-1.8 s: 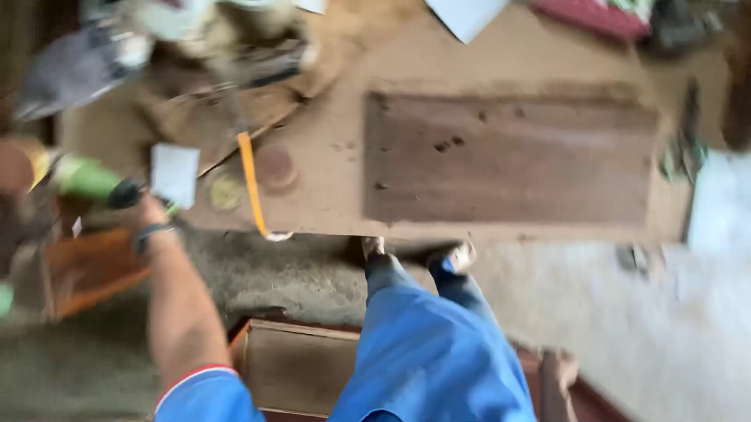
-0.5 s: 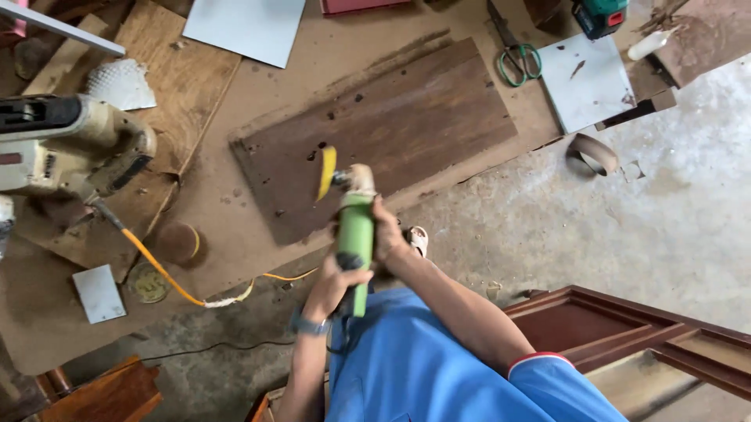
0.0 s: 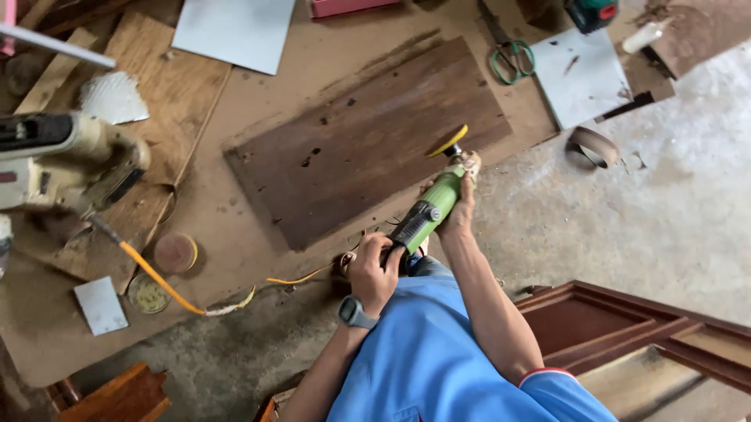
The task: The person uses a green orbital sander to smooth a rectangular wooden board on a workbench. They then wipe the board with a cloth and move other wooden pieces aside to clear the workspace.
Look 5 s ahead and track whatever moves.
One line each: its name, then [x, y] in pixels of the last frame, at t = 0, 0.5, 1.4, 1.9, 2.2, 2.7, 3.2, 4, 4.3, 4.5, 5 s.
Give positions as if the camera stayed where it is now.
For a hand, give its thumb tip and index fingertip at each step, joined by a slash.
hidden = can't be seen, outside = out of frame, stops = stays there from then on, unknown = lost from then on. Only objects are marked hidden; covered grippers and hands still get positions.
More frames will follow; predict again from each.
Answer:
green sander with yellow disc: [437, 199] [410, 199] [352, 151] [387, 132] [378, 142] [374, 134] [462, 93] [368, 146] [441, 111] [481, 92] [392, 154]
left hand: [401, 244]/[390, 245] [365, 250]/[365, 252] [310, 238]/[278, 221] [313, 240]/[279, 222] [314, 240]/[280, 222] [313, 242]/[278, 223] [312, 240]/[280, 223] [307, 235]/[274, 218] [309, 239]/[276, 221] [309, 239]/[276, 222] [294, 238]/[274, 221]
right hand: [469, 170]/[438, 174] [433, 172]/[416, 177] [330, 156]/[357, 110] [366, 136]/[393, 94] [352, 147]/[384, 102] [355, 147]/[378, 101] [442, 90]/[474, 61] [349, 157]/[369, 112] [418, 113]/[450, 73] [456, 87]/[495, 54] [368, 155]/[402, 114]

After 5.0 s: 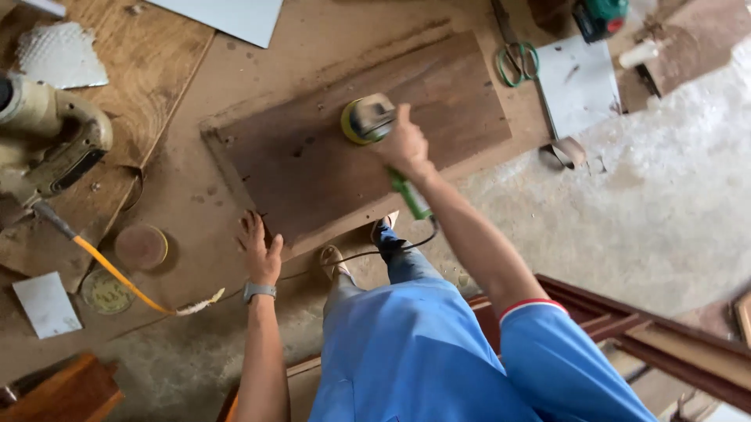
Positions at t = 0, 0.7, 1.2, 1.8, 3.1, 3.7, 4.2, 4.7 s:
green sander with yellow disc: [390, 148] [451, 125] [486, 122] [325, 182] [443, 155] [454, 179] [348, 238] [462, 191]
left hand: [280, 232]/[256, 212] [277, 235]/[257, 217] [280, 234]/[260, 212] [246, 262]/[240, 247] [241, 269]/[237, 257] [241, 273]/[238, 257] [208, 284]/[208, 267] [245, 327]/[249, 321]
right hand: [365, 147]/[404, 106] [428, 127]/[474, 88] [472, 113]/[511, 91] [302, 195]/[327, 143] [445, 155]/[467, 120] [433, 176]/[473, 149] [335, 251]/[357, 203] [445, 179]/[478, 158]

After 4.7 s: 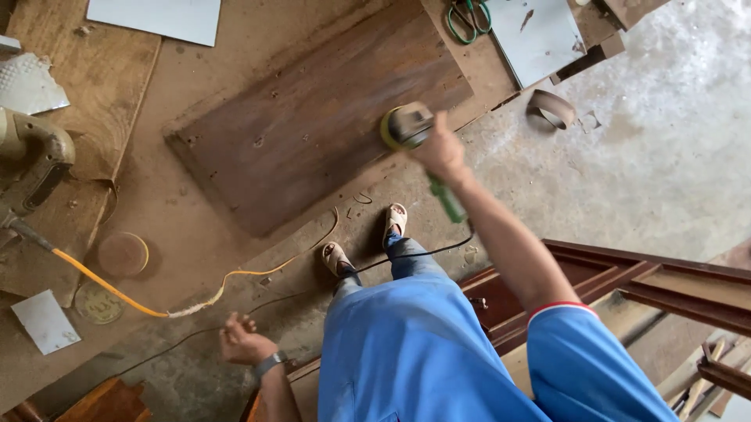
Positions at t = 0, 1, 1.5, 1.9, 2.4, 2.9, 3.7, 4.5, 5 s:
green sander with yellow disc: [424, 152] [351, 191] [365, 180] [449, 147] [333, 205] [440, 148] [399, 161] [451, 154] [333, 233]
left hand: [232, 320]/[236, 314] [255, 306]/[264, 300] [249, 321]/[256, 317] [252, 319]/[257, 317] [203, 231]/[208, 223] [226, 230]/[222, 220] [246, 229]/[235, 217] [243, 230]/[238, 216] [229, 233]/[228, 207]
right hand: [403, 142]/[434, 117] [341, 194]/[352, 157] [359, 197]/[372, 153] [423, 145]/[464, 109] [326, 218]/[336, 171] [417, 148]/[450, 114] [385, 175]/[406, 130] [428, 152]/[461, 127] [323, 249]/[336, 213]

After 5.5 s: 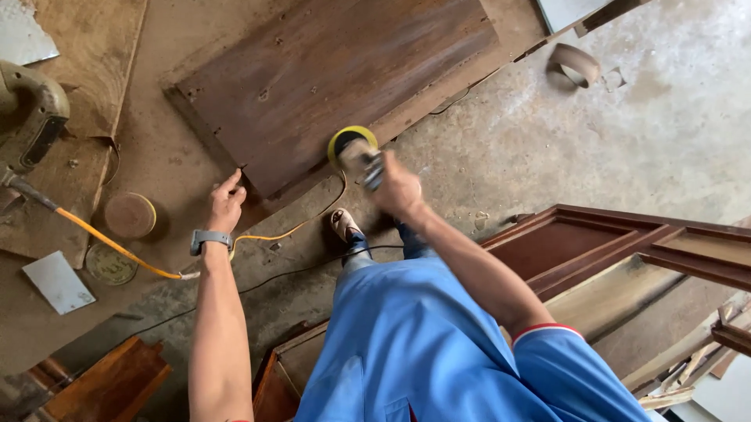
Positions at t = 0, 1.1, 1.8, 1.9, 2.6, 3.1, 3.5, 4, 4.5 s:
green sander with yellow disc: [377, 176] [464, 214] [361, 248] [335, 253] [381, 224] [470, 178] [521, 153] [442, 186] [339, 237]
dark brown rectangular wooden board: [337, 73] [355, 74] [352, 115] [366, 109] stops
left hand: [244, 189]/[241, 170] [301, 27]/[290, 10] [268, 128]/[255, 88] [270, 137]/[257, 93] [282, 148]/[259, 89] stops
right hand: [366, 189]/[378, 160] [471, 192]/[496, 211] [346, 248]/[377, 238] [323, 258]/[353, 239] [364, 223]/[395, 214] [449, 172]/[487, 170] [510, 149]/[542, 145] [427, 183]/[456, 179] [323, 239]/[352, 227]

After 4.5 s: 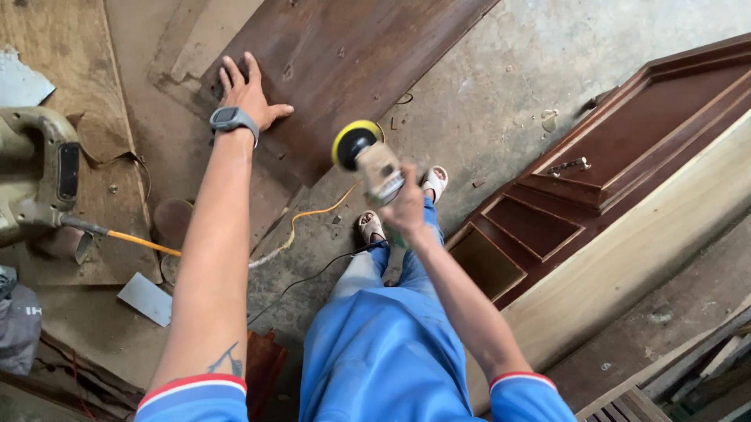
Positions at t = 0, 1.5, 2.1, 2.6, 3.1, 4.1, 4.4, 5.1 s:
green sander with yellow disc: [384, 185] outside [428, 128] [314, 239] [481, 101] [256, 133] [264, 131] outside
dark brown rectangular wooden board: [356, 41] [356, 41] [356, 41] [356, 41] [356, 41] [374, 36] [380, 36] [375, 32]
left hand: [289, 110]/[244, 54] [283, 111]/[240, 59] [278, 107]/[242, 56] [138, 38]/[141, 21] [323, 180]/[338, 188] [339, 169]/[328, 180] [331, 171]/[325, 177] [329, 170]/[317, 172]
right hand: [367, 193]/[393, 169] outside [402, 140]/[440, 111] [306, 254]/[324, 218] [448, 100]/[505, 70] [235, 152]/[217, 77] [247, 147]/[234, 80] outside

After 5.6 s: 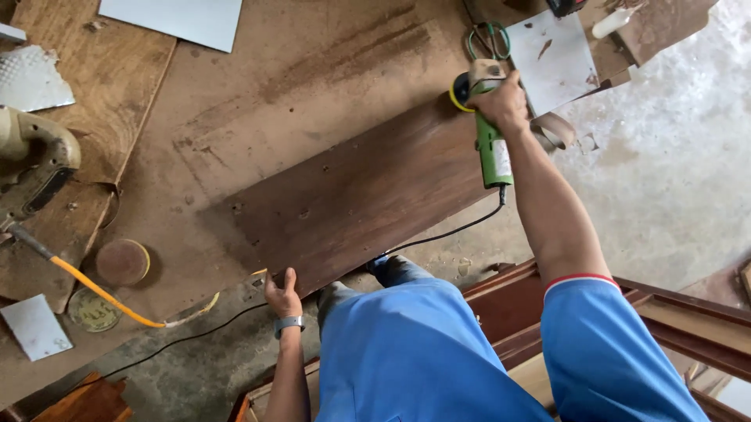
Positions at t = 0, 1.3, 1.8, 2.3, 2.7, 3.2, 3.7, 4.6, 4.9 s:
green sander with yellow disc: [488, 115] [459, 131] [420, 152] [368, 174] [486, 136] [404, 181] [466, 139] [341, 203] [285, 222]
dark brown rectangular wooden board: [381, 191] [376, 196] [372, 191] [373, 194] [375, 192] [374, 188] [374, 191] [379, 190] [363, 199]
left hand: [289, 269]/[278, 259] [291, 264]/[278, 257] [290, 263]/[277, 257] [279, 271]/[286, 276] [275, 273]/[283, 279] [276, 267]/[285, 274] [276, 268]/[282, 275] [271, 266]/[272, 272] [247, 292]/[243, 285]
right hand: [465, 106]/[509, 80] [433, 126]/[467, 91] [394, 149]/[430, 111] [358, 179]/[379, 134] [465, 121]/[504, 104] [390, 181]/[421, 140] [440, 139]/[481, 106] [316, 200]/[346, 162] [254, 212]/[290, 185]

